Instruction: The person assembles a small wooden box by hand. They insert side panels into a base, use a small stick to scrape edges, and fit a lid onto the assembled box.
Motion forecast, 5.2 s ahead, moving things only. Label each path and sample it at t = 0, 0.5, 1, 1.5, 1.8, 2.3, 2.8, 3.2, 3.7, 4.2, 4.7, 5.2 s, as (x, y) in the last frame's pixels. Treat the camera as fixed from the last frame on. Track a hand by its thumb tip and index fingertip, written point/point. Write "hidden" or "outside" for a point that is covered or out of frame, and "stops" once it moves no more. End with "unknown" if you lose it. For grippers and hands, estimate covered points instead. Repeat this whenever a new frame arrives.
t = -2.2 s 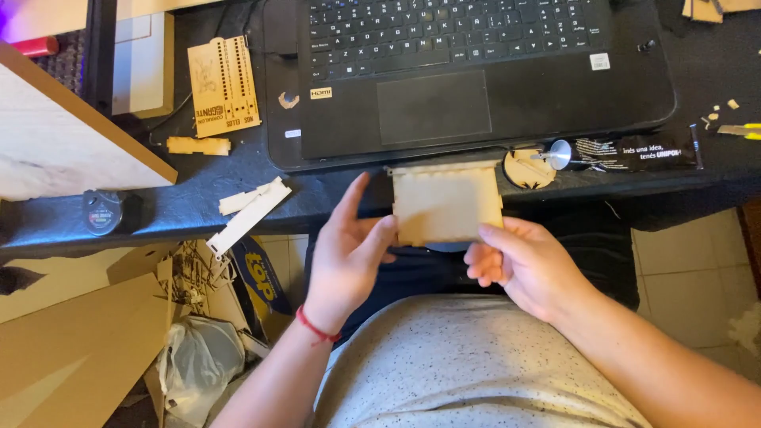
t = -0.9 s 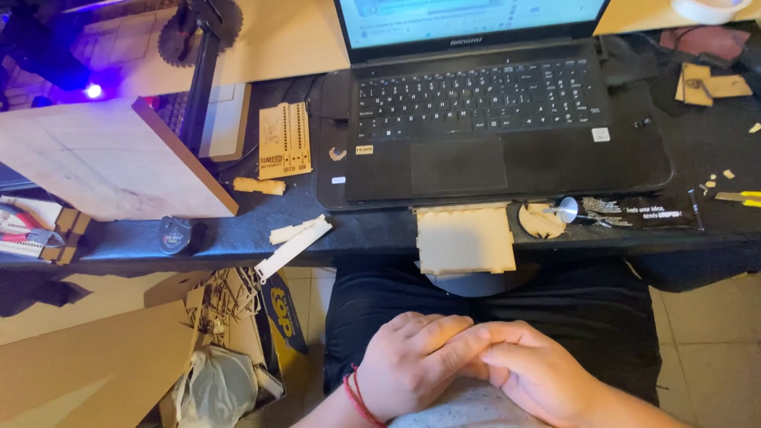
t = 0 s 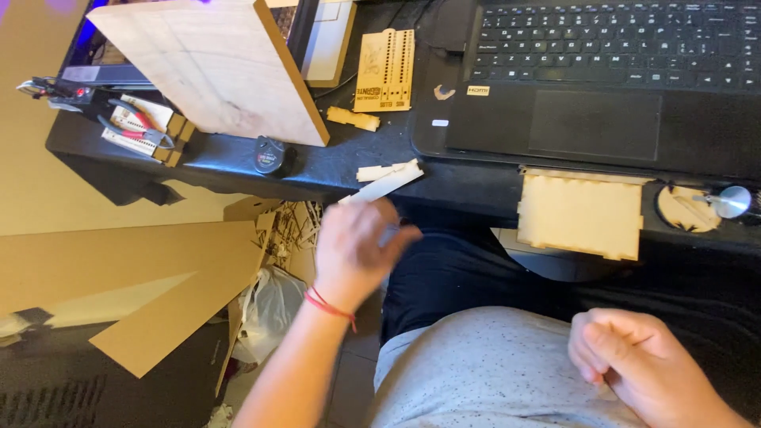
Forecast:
long wooden strip with hinge hole: (385, 184) (361, 173) (357, 152) stops
short notched wooden side panel: (378, 171) (378, 171) (378, 171) (405, 196) (513, 285) (534, 318) (542, 325) (554, 284) (657, 268) (658, 261) (653, 264) (651, 266)
small thin wooden stick: (690, 207) (690, 207) (690, 207) (690, 207) (690, 207) (690, 207) (690, 207) (690, 207) (690, 207) (690, 207) (690, 207) (670, 226)
left hand: (421, 230)/(392, 226) (340, 187)/(339, 185) (332, 174)/(344, 160) (391, 200)/(396, 191) (480, 287)/(473, 302) (503, 323)/(502, 319) (518, 347)/(511, 340) (533, 304)/(530, 290) (609, 272)/(621, 259) (616, 259)/(618, 251) (614, 264)/(621, 253) (618, 270)/(626, 253)
right hand: (587, 329)/(604, 370) (596, 324)/(608, 359) (598, 321)/(609, 360) (596, 325)/(607, 364) (535, 312)/(535, 279) (558, 344)/(573, 318) (563, 347)/(563, 334) outside outside outside (676, 252)/(683, 226) (683, 248)/(680, 246)

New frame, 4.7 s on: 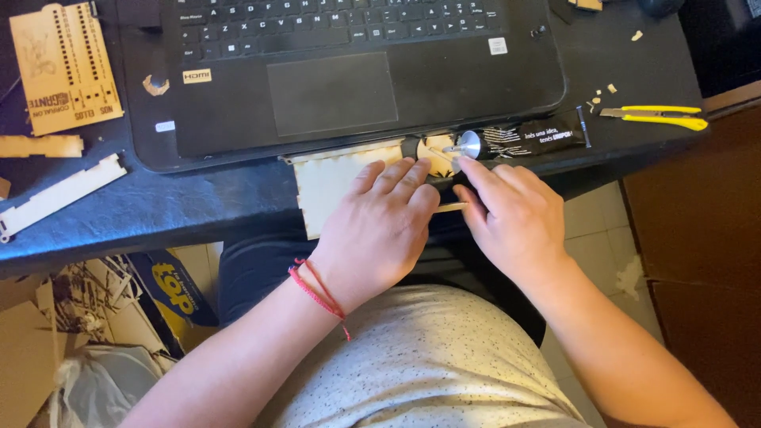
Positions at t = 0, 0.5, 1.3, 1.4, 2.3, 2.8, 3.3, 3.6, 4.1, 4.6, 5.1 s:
short notched wooden side panel: (445, 208) (446, 210) (448, 207) (448, 207) (451, 207) (450, 207) (449, 207) (451, 207) (440, 215) (377, 206) (401, 235)
small thin wooden stick: (444, 157) (443, 171) (462, 171) (463, 178) (461, 162) (461, 160) (460, 160) (462, 161) (512, 151) (537, 180) (437, 223)
left hand: (423, 214)/(425, 201) (427, 219)/(429, 200) (427, 216)/(429, 201) (427, 213)/(428, 199) (428, 214)/(430, 201) (430, 213)/(428, 201) (428, 215)/(429, 201) (428, 214)/(428, 204) (425, 219)/(429, 208) (371, 219)/(382, 238) (401, 243)/(415, 269)
right hand: (465, 184)/(463, 160) (469, 179)/(466, 178) (482, 185)/(472, 170) (478, 194)/(472, 168) (479, 173)/(476, 188) (480, 173)/(475, 189) (480, 177)/(479, 191) (480, 176)/(479, 185) (515, 168)/(521, 182) (520, 201)/(554, 193) (492, 243)/(514, 230)

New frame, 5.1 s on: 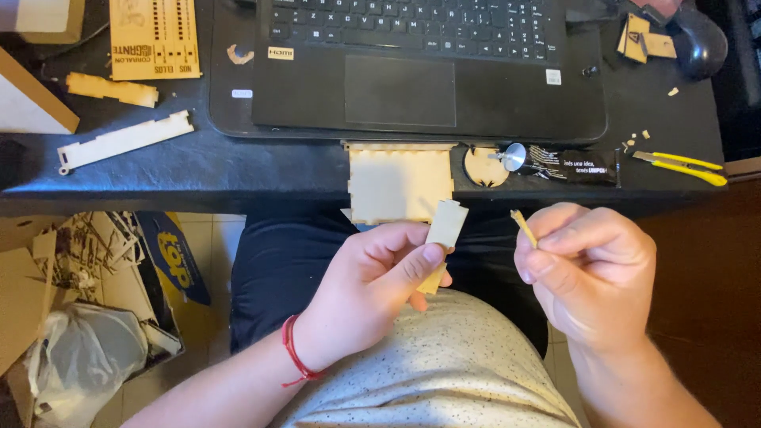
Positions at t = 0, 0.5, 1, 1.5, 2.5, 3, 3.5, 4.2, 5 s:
short notched wooden side panel: (441, 241) (438, 237) (438, 245) (443, 247) (450, 274) (446, 275) (427, 249) (438, 255) (438, 260)
small thin wooden stick: (524, 228) (504, 240) (484, 258) (500, 242) (490, 299) (480, 319) (519, 278) (466, 245) (470, 245)
left hand: (442, 249)/(448, 276) (438, 271)/(448, 264) (430, 255)/(431, 283) (444, 274)/(442, 276) (424, 258)/(425, 256) (422, 261)/(422, 262) (443, 272)/(422, 260) (438, 280)/(422, 299) (429, 283)/(405, 310)
right hand: (530, 263)/(553, 253) (502, 259)/(513, 244) (487, 269)/(498, 261) (501, 258)/(511, 250) (500, 302)/(495, 289) (489, 317)/(487, 307) (529, 284)/(522, 269) (474, 244)/(483, 243) (480, 236)/(488, 243)

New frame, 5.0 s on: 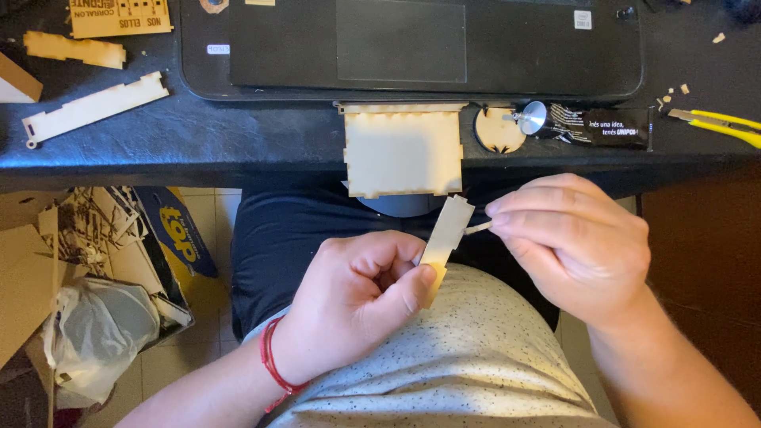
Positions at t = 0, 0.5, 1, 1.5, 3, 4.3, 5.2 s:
short notched wooden side panel: (442, 245) (448, 244) (457, 253) (460, 259) (466, 261) (473, 287) (474, 292)
small thin wooden stick: (479, 227) (484, 231) (496, 230) (509, 240) (513, 243) (518, 268) (523, 272)
left hand: (432, 270)/(407, 299) (436, 271)/(414, 302) (439, 273)/(409, 302) (441, 278)/(438, 297) (452, 280)/(447, 301) (447, 293)/(433, 317) (450, 302)/(444, 312)
right hand: (491, 217)/(500, 226) (493, 230)/(500, 234) (510, 216)/(510, 219) (530, 219)/(522, 228) (532, 239)/(535, 246) (538, 263)/(537, 259) (544, 265)/(541, 269)

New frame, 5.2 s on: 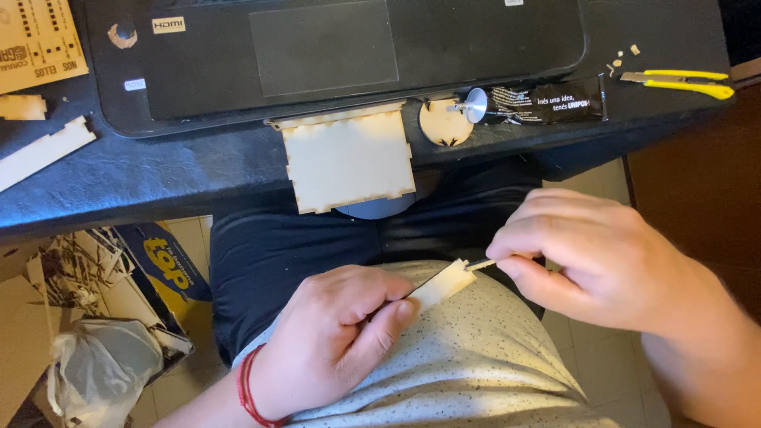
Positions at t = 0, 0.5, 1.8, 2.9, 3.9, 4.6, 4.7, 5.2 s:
short notched wooden side panel: (434, 291) (423, 290) (390, 256) (390, 263) (390, 268) (390, 266) (388, 266) (415, 260)
small thin wooden stick: (482, 264) (498, 169) (492, 135) (473, 141) (471, 143) (472, 129) (480, 128) (540, 156)
left hand: (408, 306)/(408, 315) (399, 299)/(398, 321) (381, 279)/(377, 292) (380, 286)/(377, 300) (377, 290)/(377, 306) (377, 290)/(377, 305) (377, 288)/(376, 303) (406, 278)/(399, 306)
right hand: (501, 254)/(500, 258) (514, 164)/(514, 171) (518, 143)/(509, 149) (489, 153)/(486, 151) (492, 147)/(483, 153) (488, 138)/(484, 154) (500, 135)/(493, 148) (547, 169)/(567, 168)

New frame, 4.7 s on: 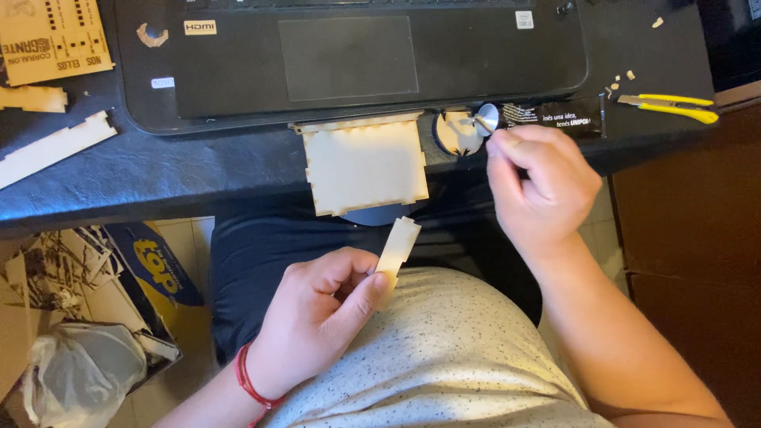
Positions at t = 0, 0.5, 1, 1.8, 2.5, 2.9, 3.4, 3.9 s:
short notched wooden side panel: (394, 254) (423, 246) (444, 244) (444, 249) (454, 254) (460, 259) (468, 265) (462, 262)
small thin wooden stick: (484, 126) (544, 149) (501, 199) (510, 211) (517, 215) (515, 218) (518, 243) (533, 276)
left hand: (383, 275)/(381, 291) (415, 262)/(407, 290) (428, 261)/(421, 283) (429, 270)/(425, 287) (432, 274)/(418, 296) (440, 275)/(404, 303) (445, 279)/(448, 266) (413, 254)/(435, 235)
right hand: (502, 134)/(497, 145) (550, 161)/(569, 160) (514, 207)/(528, 209) (526, 217)/(540, 220) (535, 223)/(545, 220) (529, 225)/(538, 216) (539, 241)/(535, 230) (549, 276)/(548, 262)

